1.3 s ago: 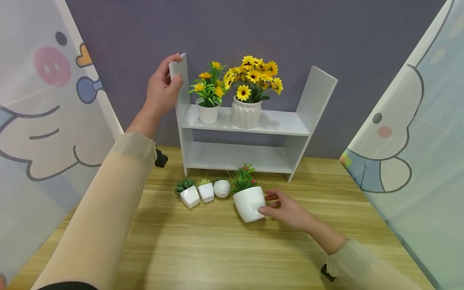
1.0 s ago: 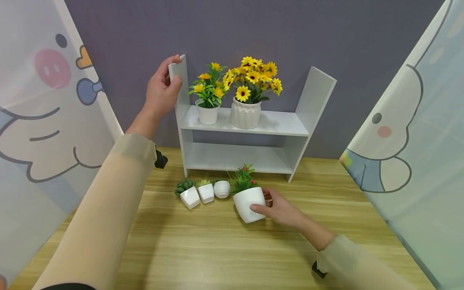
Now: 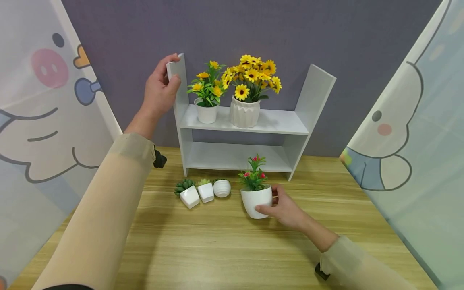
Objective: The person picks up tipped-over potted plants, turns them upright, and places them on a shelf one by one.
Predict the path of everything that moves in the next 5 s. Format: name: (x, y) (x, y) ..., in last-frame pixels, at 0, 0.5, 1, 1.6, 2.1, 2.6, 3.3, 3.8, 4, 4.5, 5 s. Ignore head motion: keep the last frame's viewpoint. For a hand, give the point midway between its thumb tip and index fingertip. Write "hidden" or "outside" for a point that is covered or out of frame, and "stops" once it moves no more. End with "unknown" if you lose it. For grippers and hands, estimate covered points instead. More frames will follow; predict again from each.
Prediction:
pink flowers in white pot: (256, 195) (256, 193) (257, 192) (257, 191) (257, 192) (257, 192) (271, 169) (291, 139) (296, 128) (296, 114) (294, 108)
right hand: (263, 201) (263, 201) (264, 200) (261, 199) (261, 197) (262, 196) (274, 179) (294, 147) (298, 135) (297, 122) (293, 115)

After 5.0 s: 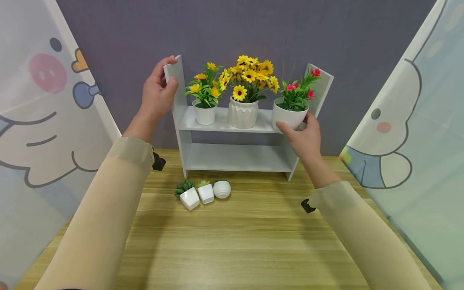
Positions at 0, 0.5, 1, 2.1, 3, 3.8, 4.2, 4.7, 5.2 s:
right hand: (291, 114) (291, 110) (290, 109) (296, 128) (271, 190) (236, 189) (226, 189) stops

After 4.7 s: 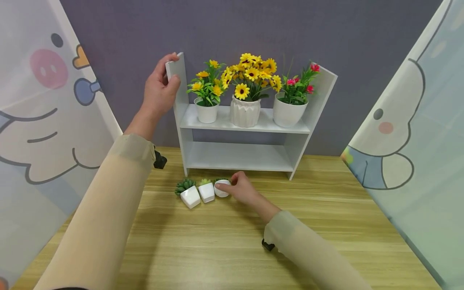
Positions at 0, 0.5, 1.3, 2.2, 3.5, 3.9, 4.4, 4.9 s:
green succulent in round ribbed pot: (223, 188) (224, 188) (228, 191) (230, 193) (264, 164) (277, 159) (278, 158) (280, 157)
right hand: (222, 186) (224, 187) (231, 196) (230, 199) (266, 169) (281, 163) stops

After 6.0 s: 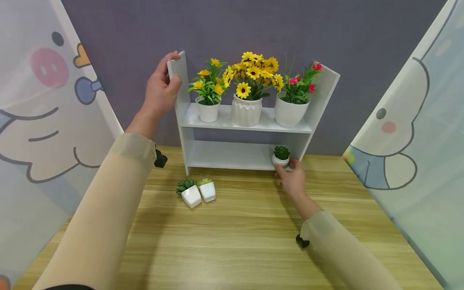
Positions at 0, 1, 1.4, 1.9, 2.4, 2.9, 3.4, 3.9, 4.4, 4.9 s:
light green succulent in square pot: (207, 190) (207, 190) (207, 190) (207, 190) (210, 189) (211, 188) (212, 188) (215, 190) (217, 191) (220, 191)
right hand: (286, 162) (236, 192) (216, 190) (210, 191) (213, 189) (210, 189) (209, 189) (215, 193) (221, 195) (222, 195)

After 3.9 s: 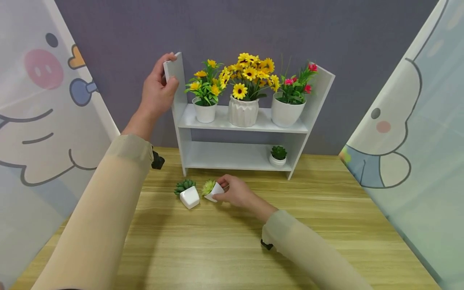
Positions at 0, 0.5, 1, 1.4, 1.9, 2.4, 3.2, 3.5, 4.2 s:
light green succulent in square pot: (212, 191) (215, 192) (218, 192) (219, 192) (229, 180) (240, 166) (239, 157) stops
right hand: (212, 194) (219, 196) (220, 195) (220, 195) (232, 183) (243, 167) (242, 159) stops

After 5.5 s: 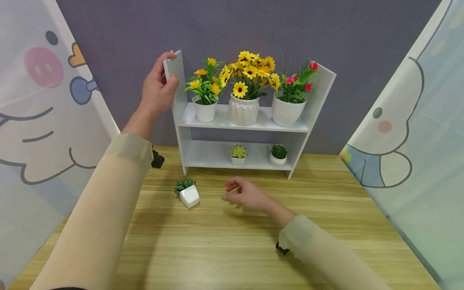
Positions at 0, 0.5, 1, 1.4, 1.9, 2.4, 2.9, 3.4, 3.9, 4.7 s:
dark green succulent in square pot: (188, 193) (188, 193) (188, 192) (190, 192) (191, 192) (194, 192) (201, 192) (206, 193) (206, 192) (205, 165)
right hand: (223, 193) (198, 197) (187, 196) (190, 196) (188, 195) (195, 196) (204, 198) (210, 199) (209, 196) (210, 167)

